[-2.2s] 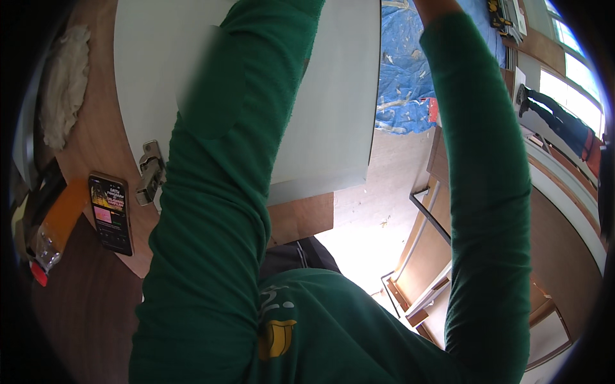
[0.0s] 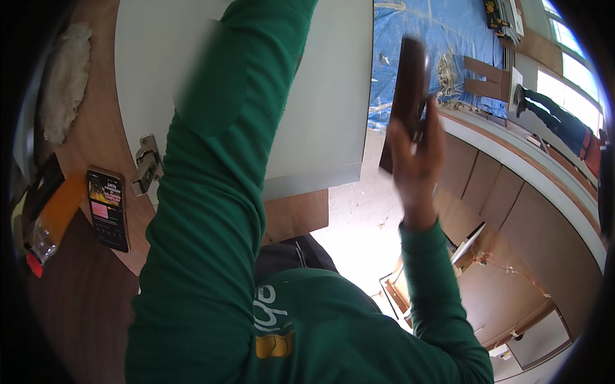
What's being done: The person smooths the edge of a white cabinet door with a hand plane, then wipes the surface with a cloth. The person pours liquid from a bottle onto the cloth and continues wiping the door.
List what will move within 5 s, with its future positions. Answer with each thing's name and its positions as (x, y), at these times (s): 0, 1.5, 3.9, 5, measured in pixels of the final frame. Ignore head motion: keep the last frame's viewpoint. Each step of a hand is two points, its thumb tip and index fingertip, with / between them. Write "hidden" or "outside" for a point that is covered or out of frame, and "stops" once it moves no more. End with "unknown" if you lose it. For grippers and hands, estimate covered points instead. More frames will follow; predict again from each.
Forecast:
brown wooden hand plane: (406, 104) (365, 141) (431, 187) (444, 237)
right hand: (389, 124)/(425, 96) (349, 180)/(387, 142) (416, 213)/(430, 182) (451, 244)/(437, 237)

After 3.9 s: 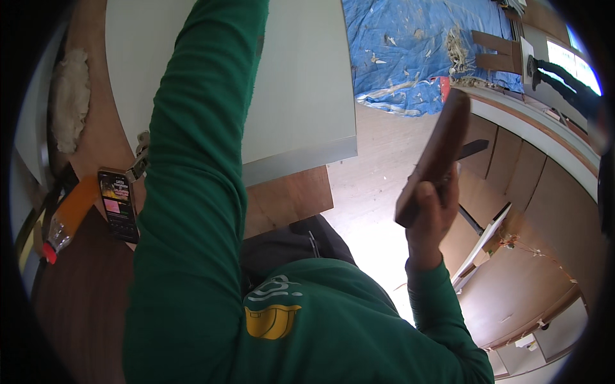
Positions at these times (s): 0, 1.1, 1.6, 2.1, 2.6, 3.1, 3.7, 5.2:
brown wooden hand plane: (437, 156) (459, 213) (468, 247) (465, 252) (448, 232) (486, 262) (494, 294) (477, 259)
right hand: (422, 186)/(437, 152) (469, 221)/(451, 214) (469, 274)/(471, 227) (466, 252)/(464, 248) (498, 183)/(509, 166) (455, 275)/(489, 243) (489, 290)/(491, 282) (498, 174)/(502, 156)

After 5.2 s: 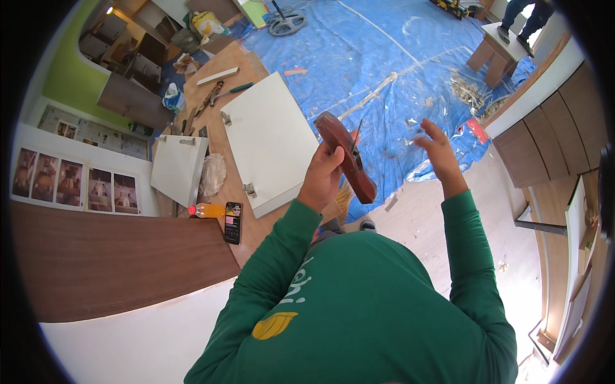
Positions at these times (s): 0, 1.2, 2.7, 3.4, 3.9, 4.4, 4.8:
brown wooden hand plane: (346, 157) (379, 173) (286, 74) (296, 92) (304, 108) (343, 147) (294, 69)
left hand: (338, 147)/(346, 129) (305, 152)/(311, 161) (249, 100)/(260, 93) stops
right hand: (420, 131)/(423, 121) (379, 175)/(375, 180) (271, 70)/(282, 62) (279, 85)/(291, 76) (301, 119)/(314, 111) (335, 156)/(349, 148) (290, 75)/(302, 71)

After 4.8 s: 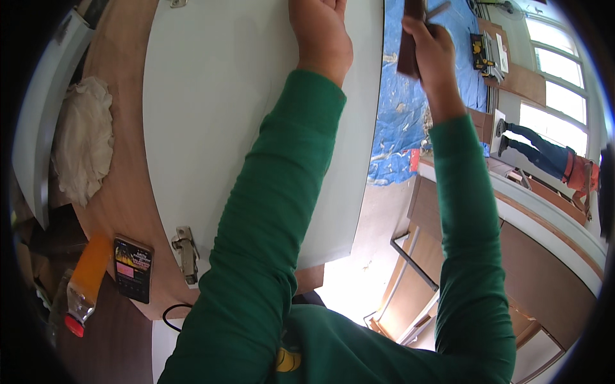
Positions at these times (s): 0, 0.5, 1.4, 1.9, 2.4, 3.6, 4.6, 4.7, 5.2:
brown wooden hand plane: (412, 19) outside (382, 42) (372, 213) (383, 10) (379, 55) (402, 201) (400, 200) (402, 117)
right hand: (404, 21)/(409, 29) outside (372, 41)/(393, 44) (362, 220)/(379, 205) outside (374, 37)/(393, 39) (397, 208)/(400, 195) (395, 207)/(396, 194) (401, 121)/(404, 114)

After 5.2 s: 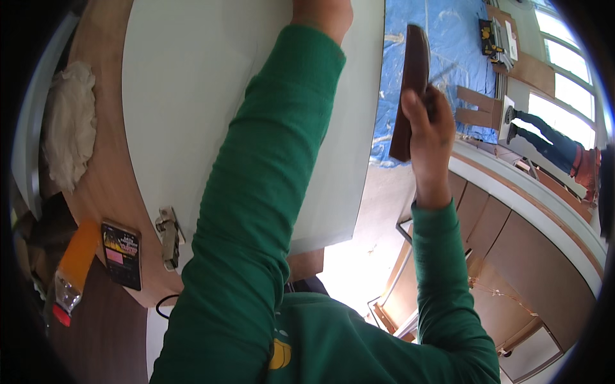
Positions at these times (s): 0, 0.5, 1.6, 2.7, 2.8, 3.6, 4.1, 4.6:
brown wooden hand plane: (412, 91) outside (386, 19) outside outside outside (388, 11) (428, 87)
right hand: (412, 94)/(415, 89) outside outside outside outside outside outside (422, 81)/(424, 85)

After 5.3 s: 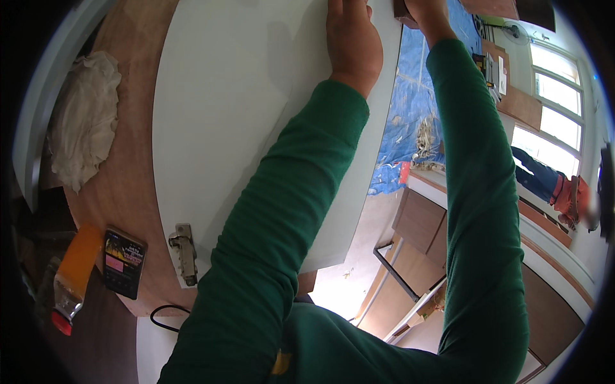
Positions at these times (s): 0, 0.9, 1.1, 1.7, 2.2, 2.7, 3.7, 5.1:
brown wooden hand plane: (401, 9) (405, 38) (392, 101) (387, 261) (410, 262) (415, 300) (414, 331) (412, 210)
left hand: outside outside outside (402, 24)/outside (361, 192)/(370, 154) (413, 303)/(407, 273) (436, 334)/(437, 307) (425, 170)/(393, 135)
right hand: outside (392, 40)/(406, 44) (378, 105)/(396, 102) (383, 268)/(384, 252) (419, 264)/(404, 261) (404, 315)/(430, 285) (421, 335)/(420, 330) (389, 238)/(386, 231)

